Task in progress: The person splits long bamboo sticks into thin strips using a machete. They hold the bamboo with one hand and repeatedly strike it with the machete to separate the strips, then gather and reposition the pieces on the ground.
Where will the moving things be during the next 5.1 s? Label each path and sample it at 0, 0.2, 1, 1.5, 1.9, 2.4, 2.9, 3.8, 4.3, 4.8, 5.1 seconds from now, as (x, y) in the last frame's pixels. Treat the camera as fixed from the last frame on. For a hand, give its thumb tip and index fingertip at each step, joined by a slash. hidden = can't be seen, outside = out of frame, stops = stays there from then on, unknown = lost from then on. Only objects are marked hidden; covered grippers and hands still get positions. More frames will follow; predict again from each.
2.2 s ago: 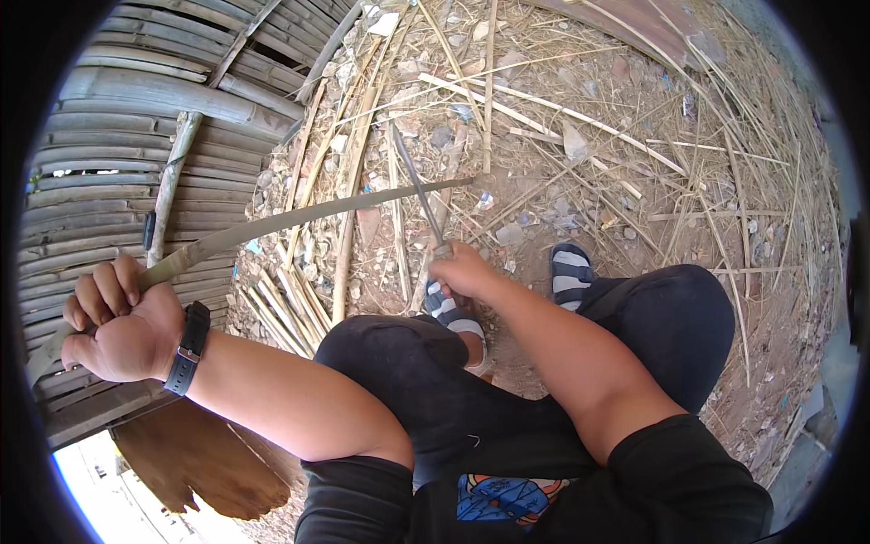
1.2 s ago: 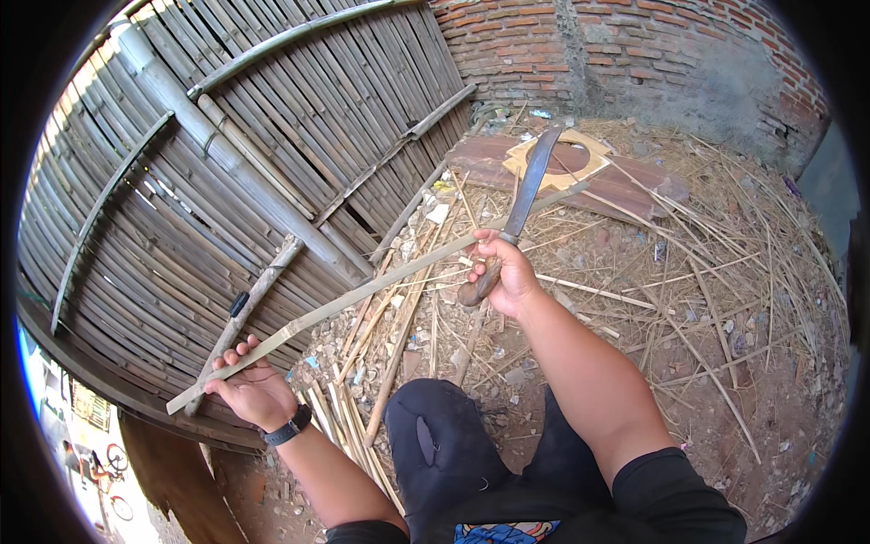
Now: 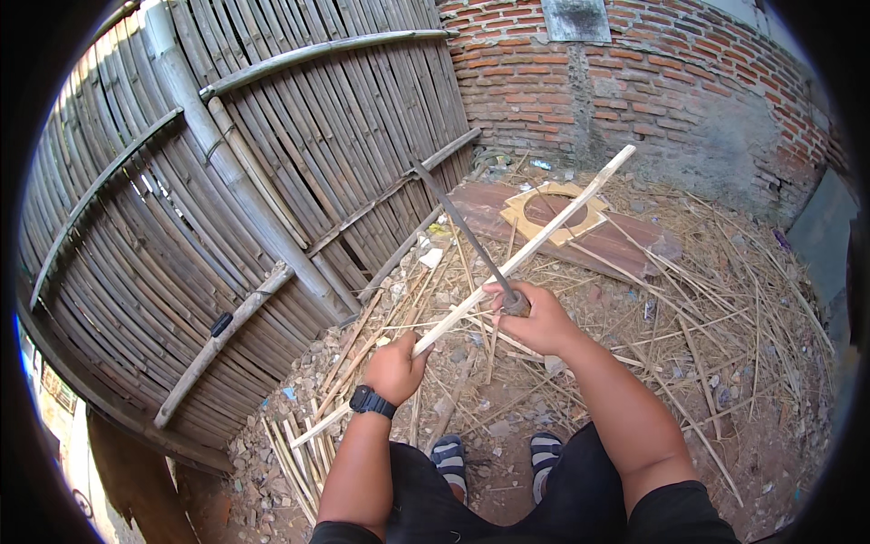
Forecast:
machete with brown handle: (466, 231) (454, 306) (527, 257) (518, 256) (532, 249) (491, 280) (471, 303) (528, 253) (537, 248) (528, 245) (482, 293)
long flat bamboo strip: (476, 296) (457, 301) (430, 328) (433, 320) (434, 329) (435, 334) (433, 333) (428, 331) stops
left hand: (435, 350)/(417, 344) (424, 361)/(404, 366) (406, 356)/(389, 368) (404, 356)/(387, 366) (415, 356)/(393, 366) (419, 357)/(398, 367) unknown
right hand: (497, 318)/(489, 296) (510, 340)/(511, 321) (546, 309)/(552, 298) (540, 308)/(548, 297) (552, 305)/(565, 293) (533, 324)/(545, 313) (527, 327)/(535, 314) (551, 306)/(564, 298) (559, 299)/(570, 290) (548, 303)/(562, 294) (534, 322)/(541, 306)

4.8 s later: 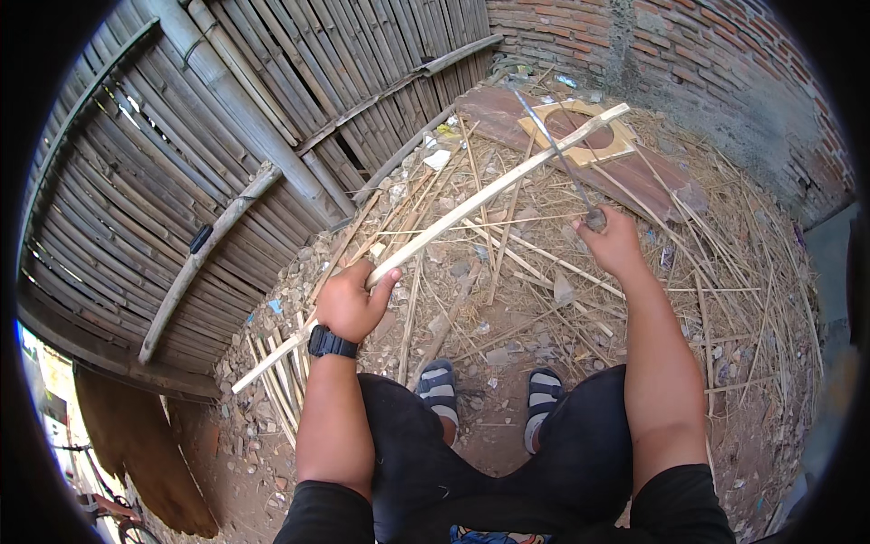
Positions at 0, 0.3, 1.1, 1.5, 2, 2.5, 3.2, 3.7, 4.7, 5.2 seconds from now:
machete with brown handle: (559, 154) (498, 201) (477, 234) (512, 198) (510, 196) (520, 196) (543, 169) (530, 169) (447, 279) (425, 315)
long flat bamboo strip: (424, 238) (425, 237) (442, 221) (438, 234) (452, 242) (443, 247) (431, 214) (400, 277) (404, 312) (396, 316)
left hand: (398, 274)/(371, 285) (401, 275)/(373, 281) (390, 266)/(377, 265) (396, 273)/(380, 286) (403, 277)/(384, 293) (399, 275)/(381, 290) (371, 265)/(352, 284) (313, 402)/(306, 424) (324, 447)/(331, 472) (330, 437)/(337, 465)
right hand: (575, 226)/(590, 218) (557, 246)/(566, 228) (553, 248)/(564, 235) (562, 244)/(573, 234) (560, 243)/(565, 226) (557, 244)/(567, 234) (585, 222)/(592, 210) (573, 230)/(578, 219) (529, 258)/(534, 245) (508, 289)/(513, 281)

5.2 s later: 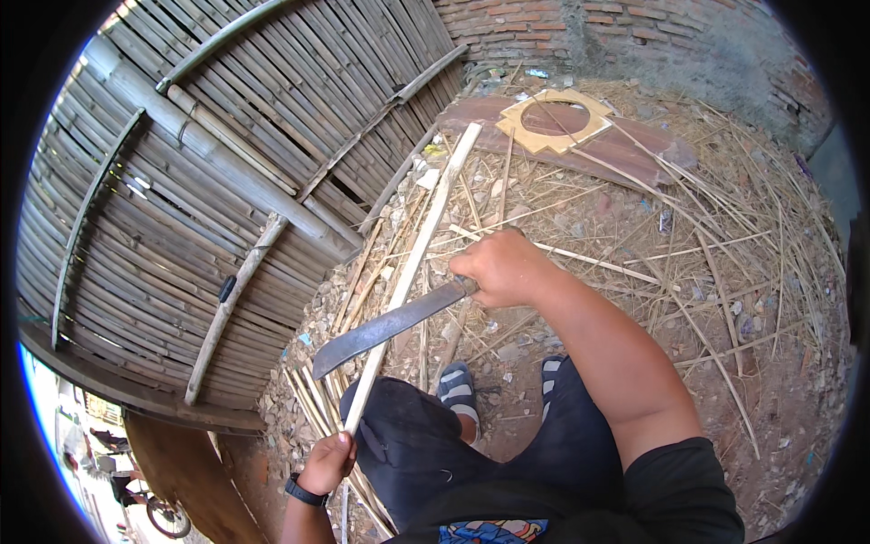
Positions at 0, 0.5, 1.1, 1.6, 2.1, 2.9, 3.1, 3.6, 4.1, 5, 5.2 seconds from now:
machete with brown handle: (404, 317) (402, 310) (476, 177) (477, 173) (473, 174) (405, 295) (457, 187) (446, 194) (411, 256) (444, 196) (401, 324)
long flat bamboo strip: (389, 324) (385, 314) (377, 320) (376, 336) (371, 330) (393, 319) (384, 320) (386, 310) (387, 314) (391, 312) (393, 308)
left hand: (342, 432)/(352, 458) (344, 419)/(348, 439) (353, 425)/(335, 438) (348, 426)/(329, 435) (347, 424)/(330, 437) (354, 419)/(346, 436) (344, 421)/(344, 440) (336, 429)/(350, 457) (344, 440)/(353, 473) (347, 432)/(360, 460) (348, 424)/(361, 451)
right hand: (473, 283)/(477, 275) (466, 284)/(473, 265) (512, 231)/(515, 221) (514, 231)/(519, 221) (511, 235)/(521, 223) (481, 285)/(484, 269) (502, 250)/(507, 241) (497, 241)/(502, 230) (488, 260)/(489, 247) (515, 235)/(515, 225) (479, 285)/(473, 272)

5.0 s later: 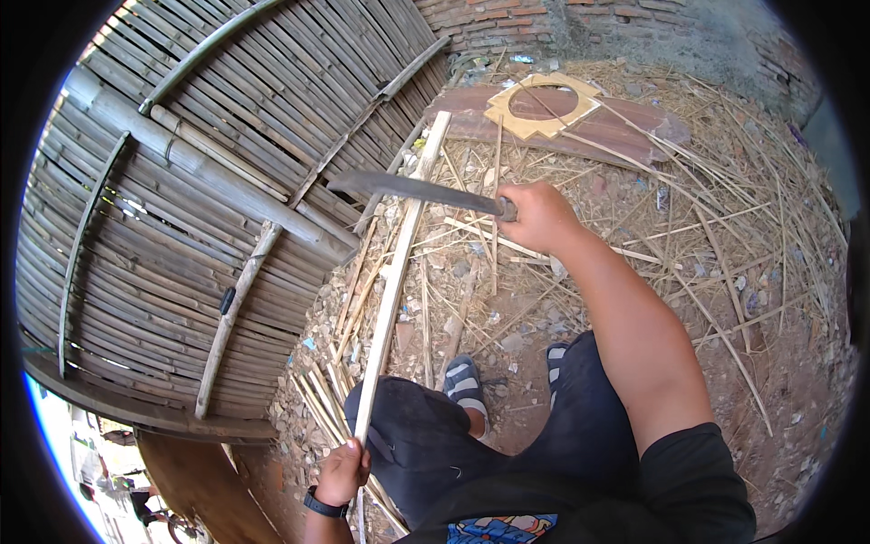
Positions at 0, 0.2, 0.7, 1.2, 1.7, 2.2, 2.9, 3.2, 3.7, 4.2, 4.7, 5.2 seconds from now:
machete with brown handle: (428, 192) (395, 325) (397, 301) (392, 307) (399, 332) (397, 329) (428, 191) (395, 336) (399, 325) (413, 251) (403, 300) (394, 319)
long flat bamboo strip: (386, 313) (388, 309) (378, 312) (362, 307) (397, 311) (398, 315) (363, 309) (385, 307) (394, 310) (379, 316) (372, 320) (378, 315)
left hand: (351, 436)/(367, 463) (352, 429)/(367, 454) (339, 423)/(348, 439) (330, 420)/(331, 428) (350, 418)/(351, 438) (353, 424)/(358, 445) (337, 430)/(346, 449) (346, 426)/(355, 447) (351, 426)/(361, 450) (336, 426)/(337, 443) (326, 424)/(327, 436) (331, 420)/(333, 432)
right hand: (504, 225)/(504, 215) (472, 279)/(464, 267) (481, 270)/(474, 257) (475, 270)/(472, 259) (472, 287)/(465, 276) (471, 294)/(465, 281) (484, 243)/(489, 238) (468, 292)/(462, 288) (476, 279)/(469, 270) (493, 250)/(488, 237) (486, 264)/(477, 254) (470, 282)/(466, 270)

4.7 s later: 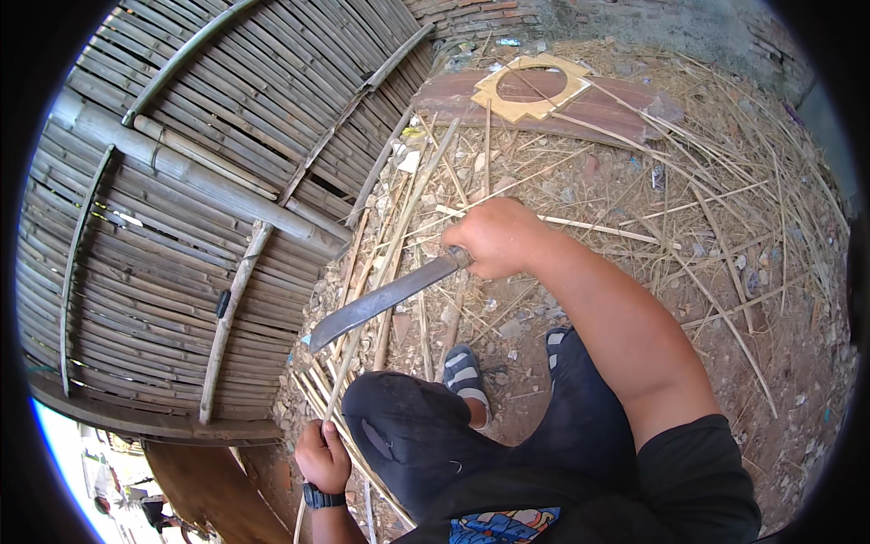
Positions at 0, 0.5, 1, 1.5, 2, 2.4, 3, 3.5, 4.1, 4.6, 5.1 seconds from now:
machete with brown handle: (396, 291) (387, 311) (381, 328) (380, 338) (382, 281) (379, 310) (430, 184) (415, 178) (379, 286) (386, 284) (403, 241)
long flat bamboo strip: (366, 313) (371, 307) (379, 305) (375, 287) (370, 270) (369, 287) (377, 302) (369, 280) (377, 270) (371, 264) (391, 301)
left hand: (324, 422)/(326, 433) (329, 417)/(332, 429) (341, 416)/(345, 431) (340, 415)/(349, 435) (341, 408)/(359, 432) (341, 412)/(356, 435) (334, 416)/(332, 421) (336, 412)/(339, 420) (351, 400)/(349, 417) (360, 420)/(364, 433) (359, 425)/(371, 459)
right hand: (480, 250)/(471, 241) (464, 269)/(460, 257) (461, 286)/(454, 279) (455, 284)/(444, 280) (465, 249)/(459, 241) (462, 265)/(450, 255) (485, 226)/(494, 209) (468, 261)/(473, 249) (462, 287)/(461, 264) (467, 243)/(462, 229) (475, 232)/(473, 225)

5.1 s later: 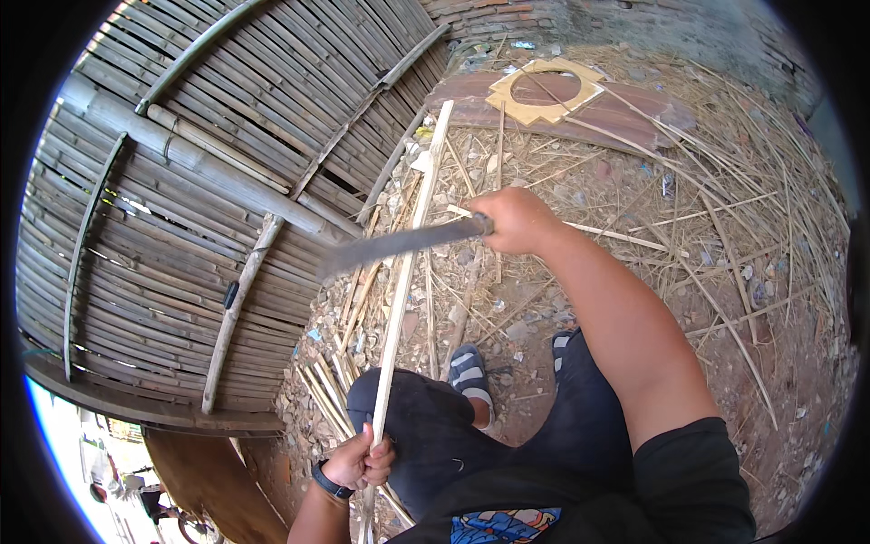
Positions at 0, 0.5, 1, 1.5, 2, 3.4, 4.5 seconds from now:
machete with brown handle: (413, 239) (407, 268) (400, 269) (399, 271) (410, 243) (402, 253) (443, 167)
long flat bamboo strip: (400, 299) (395, 296) (378, 288) (375, 287) (369, 287) (372, 281) (391, 312)
left hand: (363, 421)/(373, 455) (352, 425)/(364, 458) (342, 413)/(361, 441) (352, 412)/(351, 430) (363, 412)/(349, 429) (368, 413)/(344, 424) (350, 420)/(353, 437)
right hand: (485, 232)/(483, 225) (482, 238)/(479, 231) (480, 251)/(476, 240) (483, 258)/(478, 248) (485, 264)/(481, 251) (484, 260)/(476, 256) (490, 230)/(497, 221)

